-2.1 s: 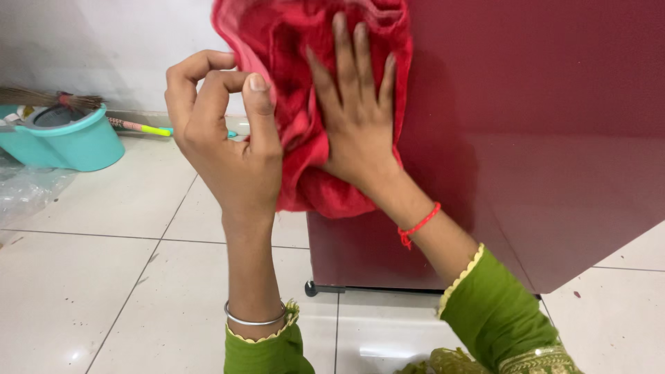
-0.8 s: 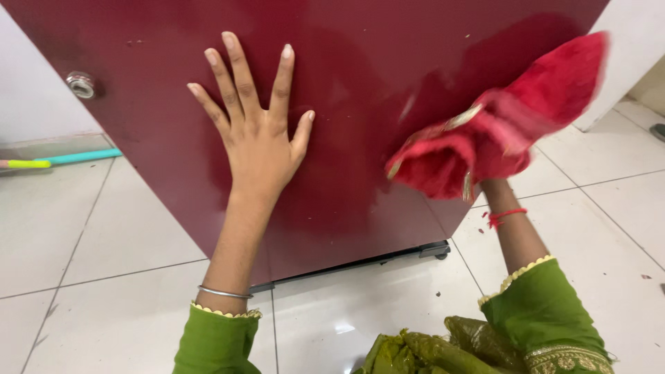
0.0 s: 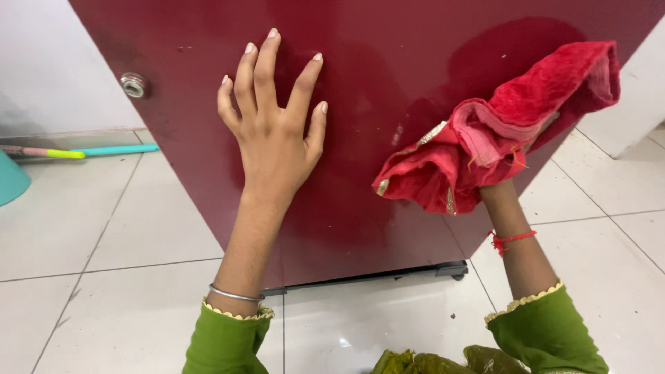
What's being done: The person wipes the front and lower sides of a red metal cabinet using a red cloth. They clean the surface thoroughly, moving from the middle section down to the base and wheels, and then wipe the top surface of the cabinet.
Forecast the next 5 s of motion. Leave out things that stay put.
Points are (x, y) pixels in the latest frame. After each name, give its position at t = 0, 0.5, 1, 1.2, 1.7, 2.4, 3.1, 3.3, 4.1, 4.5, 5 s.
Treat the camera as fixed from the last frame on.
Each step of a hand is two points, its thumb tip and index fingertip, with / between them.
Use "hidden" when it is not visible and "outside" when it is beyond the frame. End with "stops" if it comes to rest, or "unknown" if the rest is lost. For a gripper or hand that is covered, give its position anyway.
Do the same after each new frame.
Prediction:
red cloth: (497, 133) (312, 177) (253, 264) (270, 279) (410, 150) (432, 175) (449, 256) (442, 218) (320, 257) (260, 265) (335, 295)
left hand: (318, 105)/(315, 63) (131, 87)/(151, 78) (133, 101)/(160, 99) (154, 96)/(175, 97) (290, 113)/(283, 87) (355, 125)/(357, 83) (359, 131)/(348, 86) (364, 128)/(353, 84) (273, 161)/(288, 137) (293, 169)/(299, 142) (364, 200)/(382, 185)
right hand: (457, 132)/(482, 107) (286, 188)/(302, 133) (244, 273)/(225, 250) (276, 281)/(251, 262) (395, 144)/(418, 110) (428, 173)/(435, 154) (450, 262)/(441, 246) (443, 213)/(443, 199) (328, 254)/(308, 242) (265, 252)/(250, 231) (327, 300)/(305, 295)

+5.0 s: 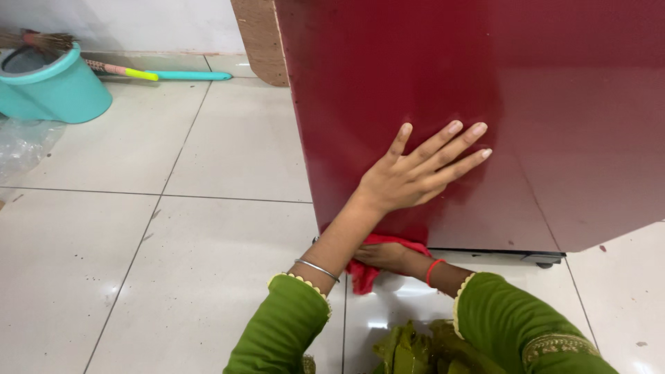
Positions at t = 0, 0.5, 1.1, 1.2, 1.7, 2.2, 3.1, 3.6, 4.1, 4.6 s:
red cloth: (376, 258) (465, 234) (542, 188) (526, 203) (576, 184) outside (549, 227) (631, 140) (369, 208) (402, 222)
left hand: (447, 164)/(482, 150) (441, 168)/(486, 144) (531, 156)/(571, 138) (530, 154)/(531, 149) (530, 154)/(557, 131) (533, 147)/(562, 126) (531, 144)/(572, 125) (441, 114)/(488, 85) (356, 131)/(388, 97) (386, 120)/(417, 84)
right hand: (366, 261)/(345, 252) (482, 233)/(464, 222) (540, 162)/(568, 129) (520, 206)/(532, 180) (575, 177)/(583, 160) (603, 160)/(630, 142) (516, 232)/(533, 208) (558, 133)/(630, 72) (352, 208)/(339, 183) (411, 228)/(399, 216)

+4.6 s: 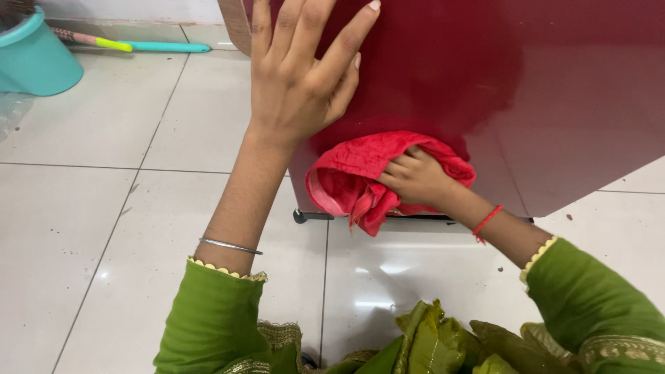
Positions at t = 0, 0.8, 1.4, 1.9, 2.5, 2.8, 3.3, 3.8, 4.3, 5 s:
red cloth: (379, 177) (524, 239) (495, 233) (520, 244) (504, 235) (491, 241) (474, 226) (490, 245) (512, 220) (474, 226)
left hand: (344, 52)/(371, 7) (374, 236)/(375, 235) (395, 233)/(411, 209) (396, 238)/(407, 211) (398, 241)/(405, 213) (401, 241)/(407, 211) (407, 245)/(408, 211) stops
right hand: (388, 182)/(376, 170) (516, 239)/(514, 218) (496, 231)/(485, 212) (529, 232)/(536, 219) (499, 198)/(501, 194) (499, 210)/(506, 209) (501, 205)/(500, 212) (502, 225)/(506, 224) (537, 198)/(537, 195) (506, 200)/(502, 202)

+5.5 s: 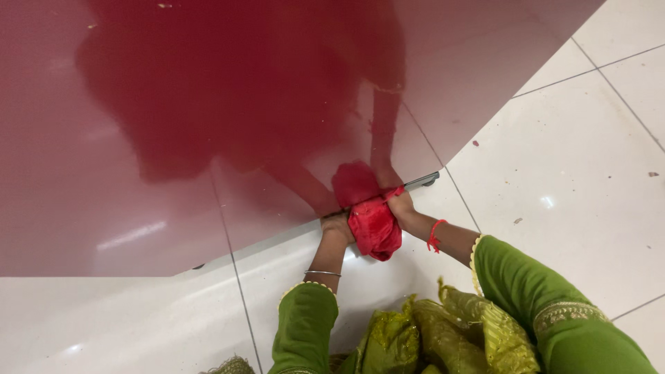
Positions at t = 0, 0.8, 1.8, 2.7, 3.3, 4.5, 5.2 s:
red cloth: (375, 226) (407, 211) (321, 237) (375, 224) (349, 231) (300, 246) (332, 236)
left hand: (367, 226)/(352, 200) (280, 251)/(264, 224) (289, 253)/(267, 225) (284, 253)/(263, 224) (277, 255)/(258, 224) (279, 254)/(270, 219) (259, 258)/(238, 234)
right hand: (378, 192)/(377, 191) (394, 205)/(392, 184) (305, 247)/(299, 221) (363, 224)/(367, 193) (346, 231)/(356, 196) (304, 212)/(302, 207) (311, 245)/(304, 215)

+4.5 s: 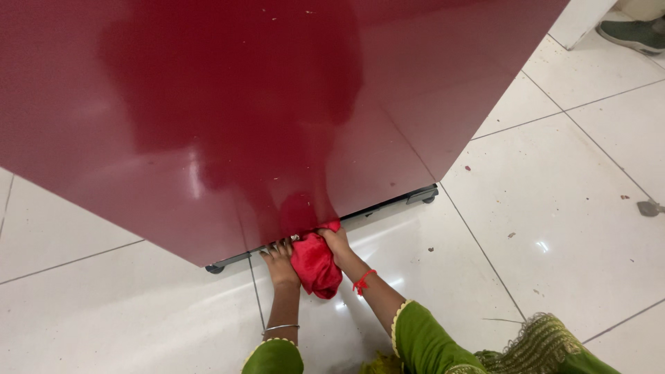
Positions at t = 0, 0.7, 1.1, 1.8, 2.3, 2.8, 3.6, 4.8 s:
red cloth: (315, 262) (345, 252) (319, 263) (339, 260) (313, 272) (342, 261) (290, 278) (277, 292)
left hand: (294, 270)/(286, 236) (277, 272)/(257, 248) (266, 274)/(254, 249) (261, 267)/(258, 261) (261, 268)/(258, 263) (262, 273)/(254, 263) (266, 274)/(256, 254) (186, 319)/(189, 316)
right hand: (319, 229)/(317, 225) (326, 261)/(319, 231) (300, 279)/(286, 247) (326, 262)/(326, 242) (290, 280)/(285, 257) (351, 249)/(364, 226) (294, 246)/(297, 238) (275, 282)/(257, 259)

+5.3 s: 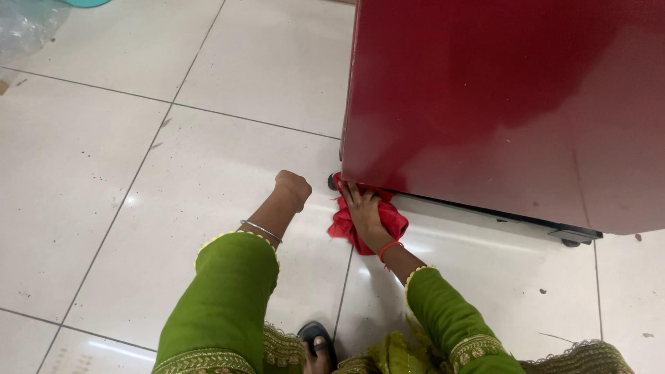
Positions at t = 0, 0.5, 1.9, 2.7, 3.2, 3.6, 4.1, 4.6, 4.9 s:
red cloth: (367, 216) (366, 223) (315, 231) (320, 230) (323, 229) (318, 234) (313, 217) (313, 226) (313, 228)
left hand: (294, 206)/(296, 198) (296, 202)/(300, 195) (304, 192)/(293, 188) (325, 174)/(327, 166) (351, 221)/(342, 194) (348, 216)/(328, 190) (338, 197)/(337, 173) (339, 211)/(331, 179) (341, 215)/(337, 187)
right hand: (361, 209)/(345, 182) (365, 211)/(344, 190) (339, 225)/(336, 207) (349, 279)/(354, 239) (350, 280)/(360, 241) (354, 284)/(361, 243) (356, 277)/(361, 247) (358, 283)/(361, 246) (364, 286)/(360, 244)

